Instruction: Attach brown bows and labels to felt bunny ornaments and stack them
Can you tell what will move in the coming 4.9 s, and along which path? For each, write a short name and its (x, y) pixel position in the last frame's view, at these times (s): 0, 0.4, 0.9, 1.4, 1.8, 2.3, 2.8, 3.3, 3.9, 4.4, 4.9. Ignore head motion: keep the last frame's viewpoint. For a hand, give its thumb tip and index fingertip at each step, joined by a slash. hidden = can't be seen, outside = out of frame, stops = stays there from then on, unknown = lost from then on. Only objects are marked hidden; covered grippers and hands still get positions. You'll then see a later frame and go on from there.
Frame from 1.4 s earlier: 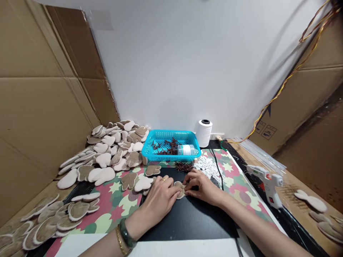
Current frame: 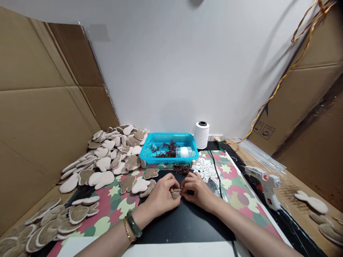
brown and cream felt bunny ornament: (176, 193) (176, 192) (180, 192) (177, 179) (189, 182) (187, 188) (189, 188) (186, 184) (186, 184) (177, 176) (177, 176)
thin white tie: hidden hidden (191, 166) (188, 176) (191, 188) (189, 182) (184, 175) (180, 170) (179, 169) (181, 179) (181, 178)
left hand: (177, 196)/(180, 194) (176, 194)/(179, 195) (175, 194)/(177, 194) (175, 182)/(174, 183) (188, 185)/(187, 187) (185, 192)/(190, 193) (185, 191)/(189, 193) (183, 189)/(186, 190) (183, 187)/(184, 186) (177, 177)/(179, 175) (177, 178)/(179, 175)
right hand: (183, 193)/(183, 197) (182, 193)/(182, 198) (190, 163)/(193, 169) (193, 173)/(193, 175) (188, 191)/(191, 196) (192, 184)/(193, 189) (190, 194)/(193, 202) (189, 193)/(186, 200) (189, 191)/(191, 195) (182, 180)/(182, 180) (182, 178)/(182, 181)

